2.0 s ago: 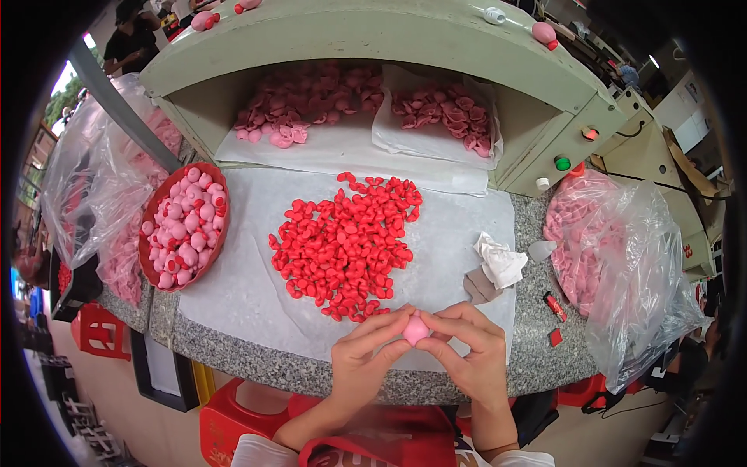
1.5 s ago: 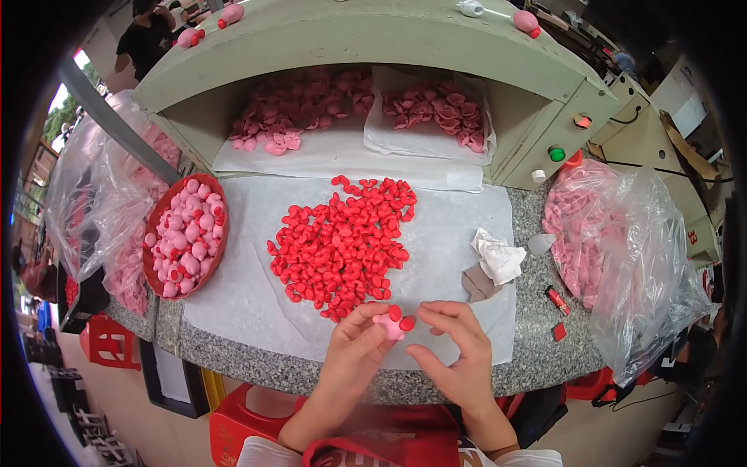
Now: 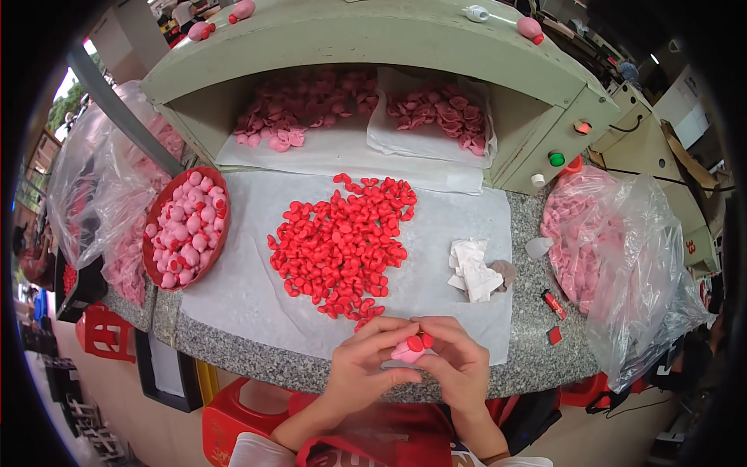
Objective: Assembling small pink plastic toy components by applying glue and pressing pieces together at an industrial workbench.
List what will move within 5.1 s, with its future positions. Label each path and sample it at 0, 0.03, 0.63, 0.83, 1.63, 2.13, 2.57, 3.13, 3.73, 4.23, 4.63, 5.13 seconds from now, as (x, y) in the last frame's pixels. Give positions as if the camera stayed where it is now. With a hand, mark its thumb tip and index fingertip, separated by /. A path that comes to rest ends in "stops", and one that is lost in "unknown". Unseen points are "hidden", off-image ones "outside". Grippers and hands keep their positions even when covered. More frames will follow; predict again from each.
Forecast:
pink plastic toy with red feet: (411, 348) (411, 349) (404, 355) (408, 352) (407, 357) (415, 376) (381, 396) (395, 388) (403, 354) (400, 356) (400, 356) (406, 360)
left hand: (420, 376)/(416, 330) (417, 375)/(415, 330) (405, 375)/(399, 340) (410, 373)/(401, 340) (410, 368)/(404, 342) (402, 354)/(404, 335) (323, 338)/(325, 323) (386, 400)/(392, 370) (391, 361)/(404, 339) (399, 367)/(391, 338) (396, 360)/(388, 342) (387, 349)/(401, 338)
right hand: (415, 365)/(421, 328) (414, 365)/(421, 329) (401, 370)/(411, 334) (405, 365)/(414, 332) (414, 363)/(404, 332) (423, 341)/(415, 324) (468, 325)/(466, 318) (397, 394)/(400, 368) (415, 369)/(417, 330) (402, 366)/(397, 333) (401, 360)/(394, 338) (412, 364)/(394, 332)

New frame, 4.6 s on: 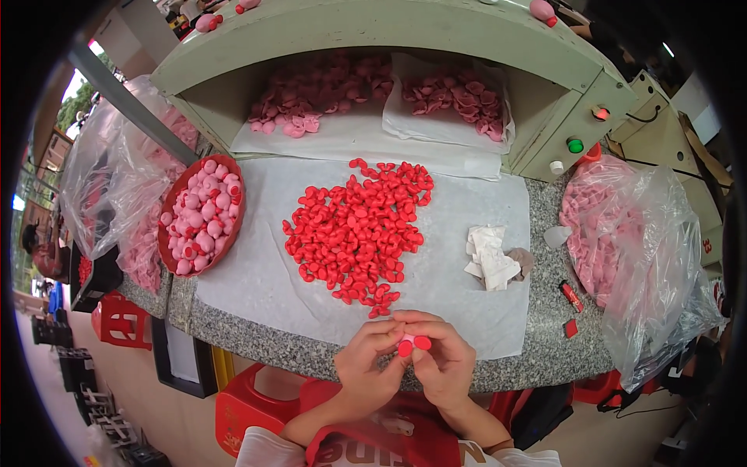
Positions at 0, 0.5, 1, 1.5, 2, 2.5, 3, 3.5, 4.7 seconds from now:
pink plastic toy with red feet: (412, 344) (418, 348) (431, 346) (437, 346) (440, 343) (436, 342) (445, 342) (436, 336) (414, 338)
left hand: (408, 348)/(401, 330) (399, 336)/(414, 326) (417, 338)/(431, 323) (424, 341)/(436, 328) (427, 334)/(423, 309) (424, 350)/(425, 308) (435, 355)/(424, 333) (424, 343)/(424, 323) (408, 356)/(403, 322)
right hand: (413, 348)/(407, 325) (424, 353)/(407, 319) (438, 350)/(420, 306) (440, 343)/(419, 318) (444, 344)/(427, 325) (440, 344)/(424, 326) (453, 343)/(434, 326) (440, 337)/(419, 309) (430, 344)/(428, 318)

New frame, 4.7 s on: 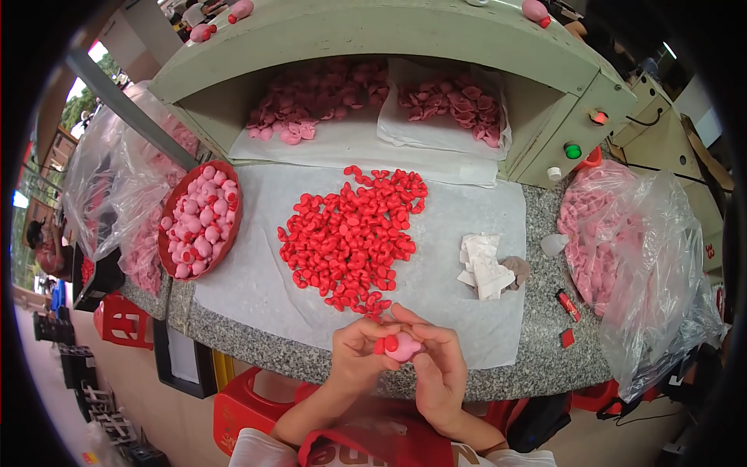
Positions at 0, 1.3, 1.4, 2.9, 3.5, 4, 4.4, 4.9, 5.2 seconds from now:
pink plastic toy with red feet: (399, 347) (408, 340) (409, 340) (401, 323) (397, 326) (398, 331) (399, 333) (391, 325) (389, 326)
left hand: (394, 365)/(390, 330) (403, 345)/(403, 324) (402, 345)/(403, 324) (395, 339)/(393, 307) (396, 342)/(392, 311) (397, 341)/(393, 317) (398, 341)/(393, 318) (393, 341)/(391, 305) (392, 341)/(389, 309)
right hand: (416, 353)/(415, 328) (410, 350)/(412, 315) (410, 349)/(412, 315) (406, 339)/(404, 308) (402, 338)/(399, 301) (400, 341)/(398, 306) (402, 342)/(399, 308) (406, 337)/(406, 321) (402, 338)/(403, 326)

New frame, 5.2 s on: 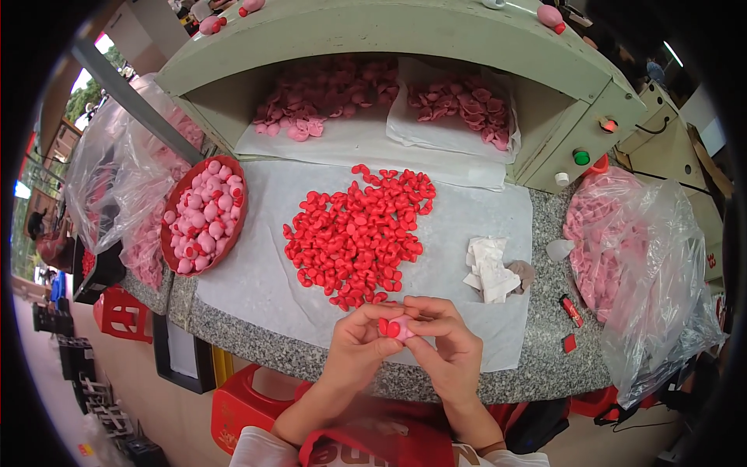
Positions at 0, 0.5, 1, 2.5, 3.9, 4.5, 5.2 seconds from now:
pink plastic toy with red feet: (396, 328) (406, 328) (405, 327) (409, 332) (409, 332) (412, 343) (416, 348)
left hand: (398, 343)/(396, 310) (384, 334)/(411, 310) (391, 332)/(410, 303) (404, 349)/(405, 314) (407, 346)/(406, 320) (399, 339)/(411, 324) (406, 343)/(417, 326)
right hand: (408, 340)/(410, 328) (404, 340)/(404, 318) (405, 336)/(402, 317) (422, 343)/(422, 328) (423, 336)/(421, 322) (426, 338)/(410, 321) (428, 343)/(412, 339)

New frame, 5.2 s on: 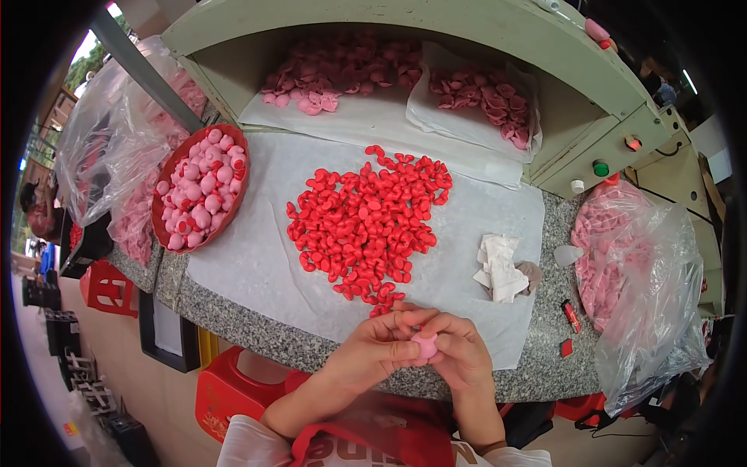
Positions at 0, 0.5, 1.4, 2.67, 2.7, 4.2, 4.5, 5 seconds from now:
pink plastic toy with red feet: (425, 346) (424, 357) (424, 356) (410, 339) (411, 340) (410, 336) stops
left hand: (416, 340)/(427, 322) (413, 348)/(434, 338) (416, 348)/(434, 340) (420, 356)/(410, 312) (420, 358)/(412, 315) (418, 347)/(409, 320) (401, 327)/(407, 298) (398, 329)/(405, 300)
right hand: (438, 341)/(422, 336) (437, 353)/(427, 348) (440, 350)/(426, 348) (431, 344)/(423, 330) (431, 345)/(423, 331) (425, 339)/(422, 326) (415, 343)/(421, 330) (414, 346)/(421, 302)

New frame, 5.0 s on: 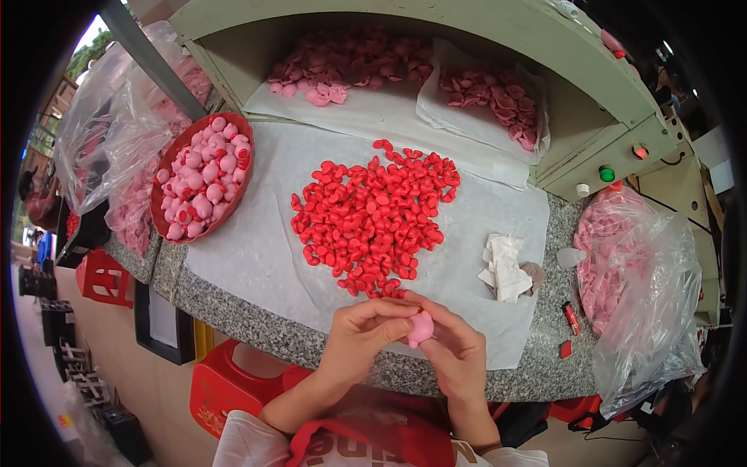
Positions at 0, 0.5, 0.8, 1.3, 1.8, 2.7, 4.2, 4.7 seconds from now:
left hand: (405, 326)/(412, 297) (408, 330)/(417, 302) (408, 329)/(415, 299) (410, 329)/(414, 298) (405, 336)/(414, 301) (411, 352)/(415, 313) (410, 336)/(421, 314) (402, 329)/(414, 312)
right hand: (420, 344)/(429, 300) (425, 337)/(427, 293) (425, 336)/(426, 292) (421, 337)/(423, 290) (420, 338)/(422, 294) (423, 343)/(425, 328) (447, 346)/(455, 333) (441, 343)/(446, 328)

